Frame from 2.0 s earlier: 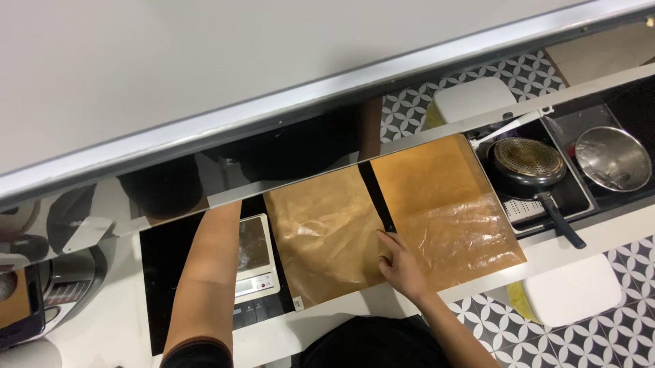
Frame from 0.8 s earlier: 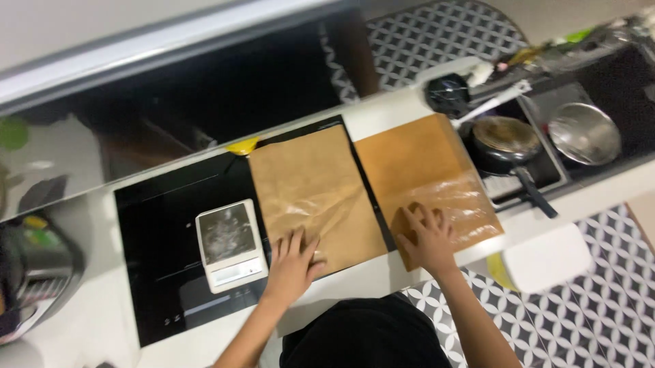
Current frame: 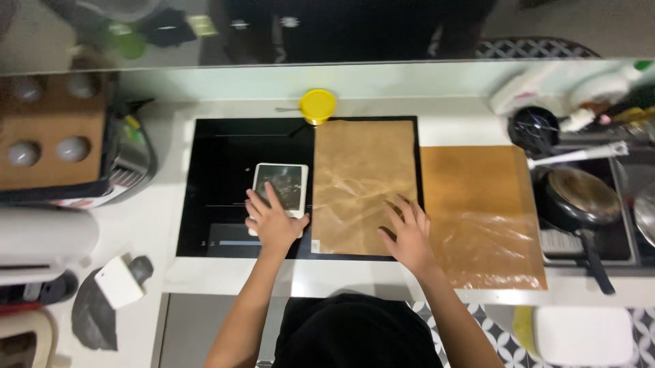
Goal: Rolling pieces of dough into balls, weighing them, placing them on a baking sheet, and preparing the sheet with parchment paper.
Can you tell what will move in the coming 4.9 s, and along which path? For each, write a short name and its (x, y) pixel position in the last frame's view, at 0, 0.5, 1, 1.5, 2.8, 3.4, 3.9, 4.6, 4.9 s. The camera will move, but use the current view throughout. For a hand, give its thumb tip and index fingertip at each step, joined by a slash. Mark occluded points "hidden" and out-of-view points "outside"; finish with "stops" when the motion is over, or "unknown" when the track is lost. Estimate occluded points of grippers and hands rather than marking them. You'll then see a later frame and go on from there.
white digital kitchen scale: (279, 196) (212, 193) stops
light tan parchment sheet: (364, 187) (355, 184) (349, 192) (354, 192) stops
glossy orange-brown parchment sheets: (481, 217) (481, 217) (481, 217) (495, 219) (492, 218) (484, 219) (478, 214) stops
left hand: (309, 219)/(267, 184) (245, 210)/(202, 179) (335, 247)/(324, 217) (338, 249)/(331, 216) stops
right hand: (383, 231)/(387, 205) (363, 237)/(363, 207) (384, 226)/(391, 199) (439, 220)/(456, 203) (456, 214)/(459, 207) (432, 223)/(439, 206) stops

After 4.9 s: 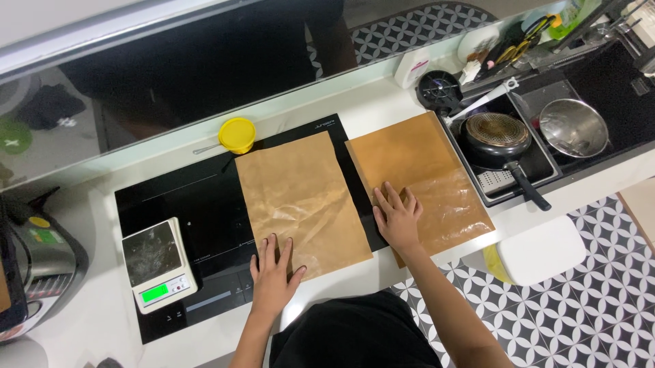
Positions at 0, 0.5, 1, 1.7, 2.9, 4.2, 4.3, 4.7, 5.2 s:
small yellow lidded tub: (236, 135) (236, 135) (236, 135) (208, 138) (169, 146) stops
white dough scraper: outside outside outside outside outside outside outside (136, 354) outside
small gray dough piece: (110, 364) (110, 364) (110, 364) (110, 364) (129, 349) (115, 359) (117, 360) (134, 347) (143, 252)
left hand: (304, 269)/(289, 239) (309, 266)/(290, 237) (308, 258)/(286, 231) outside outside outside outside outside outside
right hand: (376, 209)/(375, 190) (352, 217)/(350, 198) (340, 216)/(335, 198) (187, 161)/(189, 130) outside/(92, 365) (111, 365)/(84, 363) (115, 366)/(99, 362) (126, 358)/(119, 355) (132, 265)/(117, 254)

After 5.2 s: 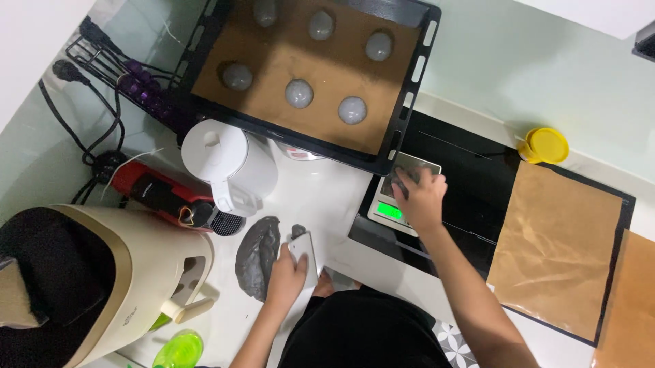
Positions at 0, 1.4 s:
white dough scraper: (304, 256) (296, 241)
left hand: (305, 255)/(290, 245) (295, 234)/(277, 230)
right hand: (394, 189)/(399, 173) (324, 217)/(324, 200)

